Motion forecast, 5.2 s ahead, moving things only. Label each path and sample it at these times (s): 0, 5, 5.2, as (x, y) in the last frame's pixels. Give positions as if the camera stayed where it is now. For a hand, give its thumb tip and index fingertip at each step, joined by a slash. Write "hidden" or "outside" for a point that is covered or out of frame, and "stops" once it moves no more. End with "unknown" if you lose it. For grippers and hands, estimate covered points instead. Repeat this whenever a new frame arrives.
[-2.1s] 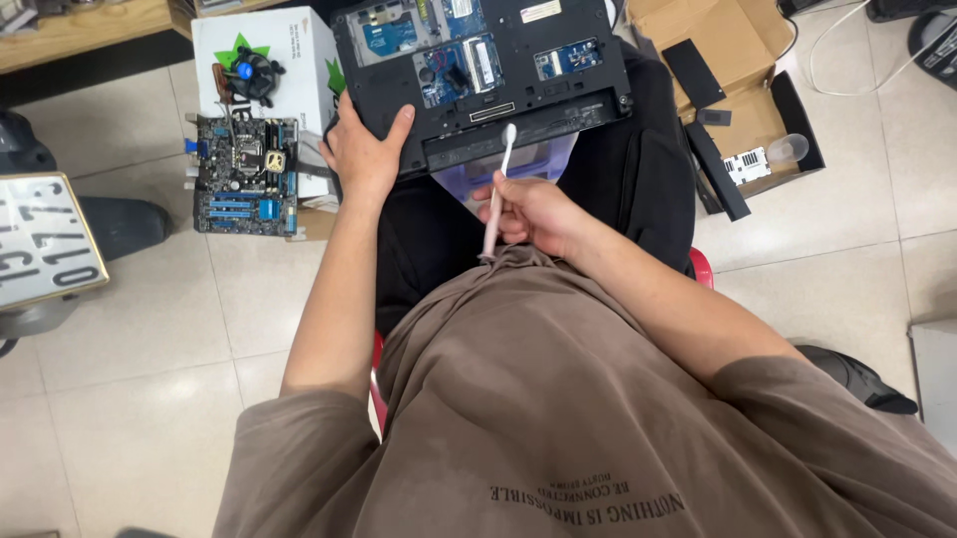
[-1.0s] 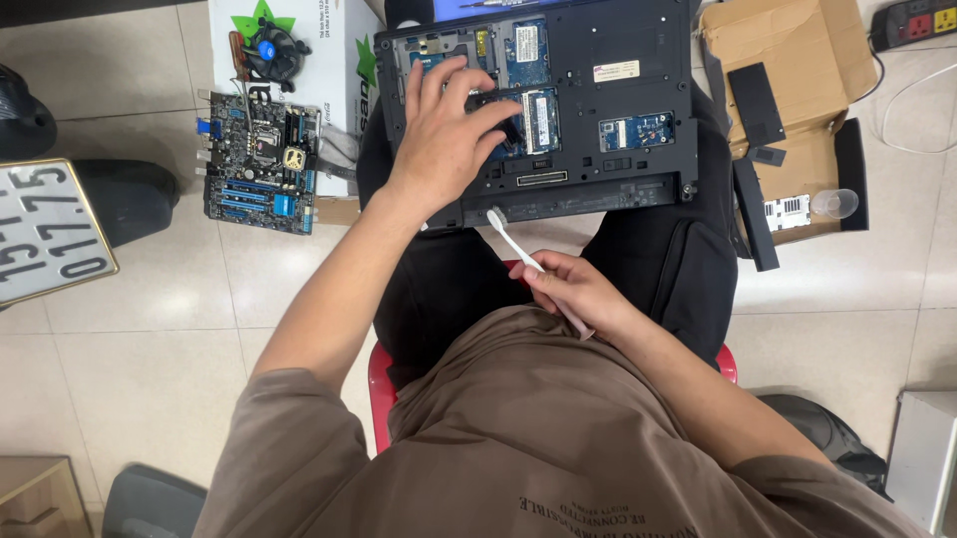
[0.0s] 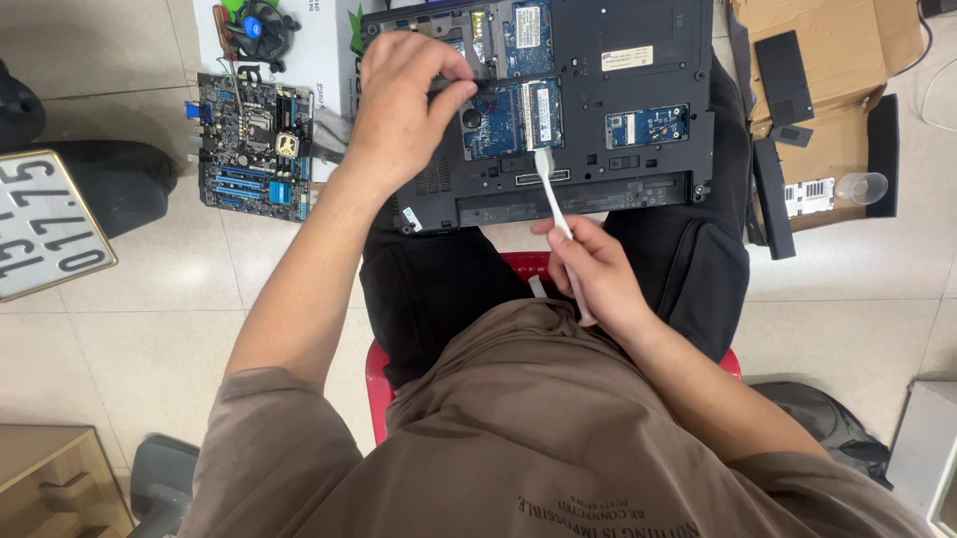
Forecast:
left hand: (476, 90)/(466, 83) (371, 147)/(368, 134) (427, 137)/(425, 124)
right hand: (551, 234)/(532, 235) outside (664, 77)/(660, 57)

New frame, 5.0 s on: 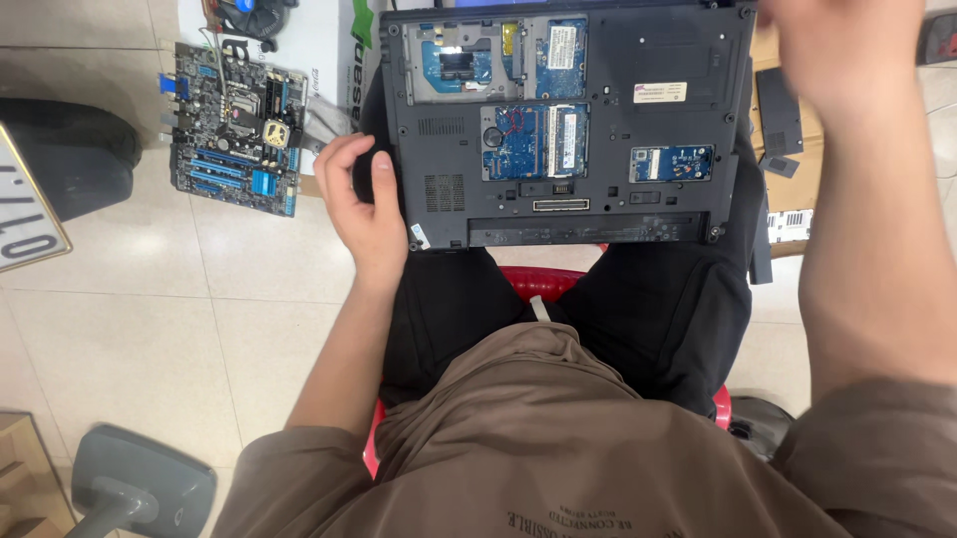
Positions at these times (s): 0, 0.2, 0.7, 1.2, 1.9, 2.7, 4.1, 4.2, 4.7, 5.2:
metal tweezers: hidden (695, 103) (634, 184) (624, 182) (619, 191) (651, 159) (604, 106) (602, 106) (602, 105) (604, 96)
left hand: (377, 157)/(373, 141) (445, 157)/(442, 142) (551, 131)/(549, 123) (548, 122)/(552, 117) (546, 122)/(553, 115) (543, 158)/(543, 105) (544, 146)/(534, 110) stops
right hand: (774, 11)/(776, 35) (692, 114)/(690, 93) (633, 179)/(637, 190) (613, 174)/(627, 197) (606, 185)/(610, 186) (628, 152)/(639, 153) (612, 103)/(614, 99) (612, 104)/(614, 100) (611, 105)/(627, 109) (620, 88)/(654, 106)

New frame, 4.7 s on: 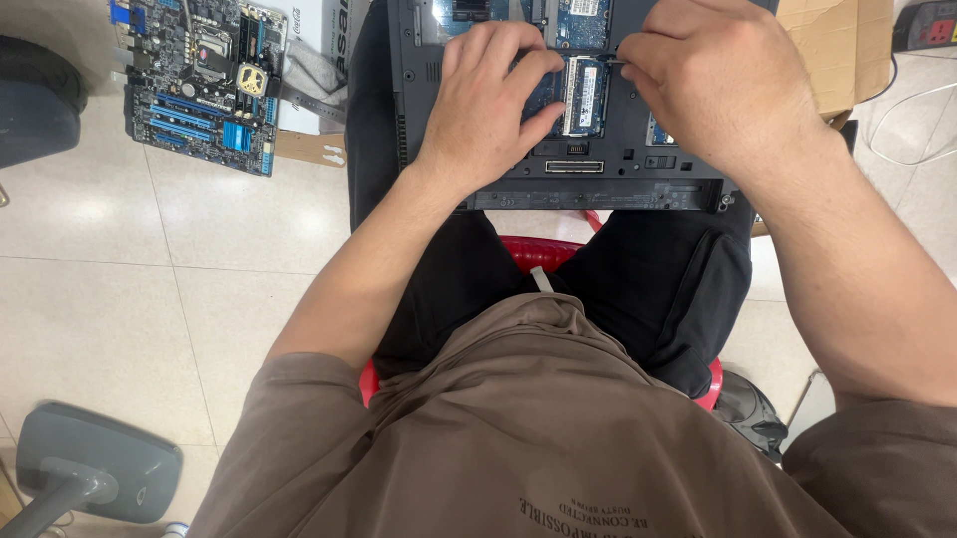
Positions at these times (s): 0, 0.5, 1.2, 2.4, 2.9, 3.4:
metal tweezers: (627, 63) (626, 54) (620, 54) (643, 46) (658, 54) (661, 60)
left hand: (560, 106)/(555, 64) (562, 106)/(556, 64) (573, 53)/(571, 50) (569, 50)/(566, 53) (575, 51)/(571, 54) (578, 51)/(574, 56)
right hand: (635, 63)/(653, 68) (643, 47)/(679, 68) (640, 45)/(673, 66) (651, 47)/(646, 52) (654, 57)/(651, 60) (651, 65)/(656, 56)

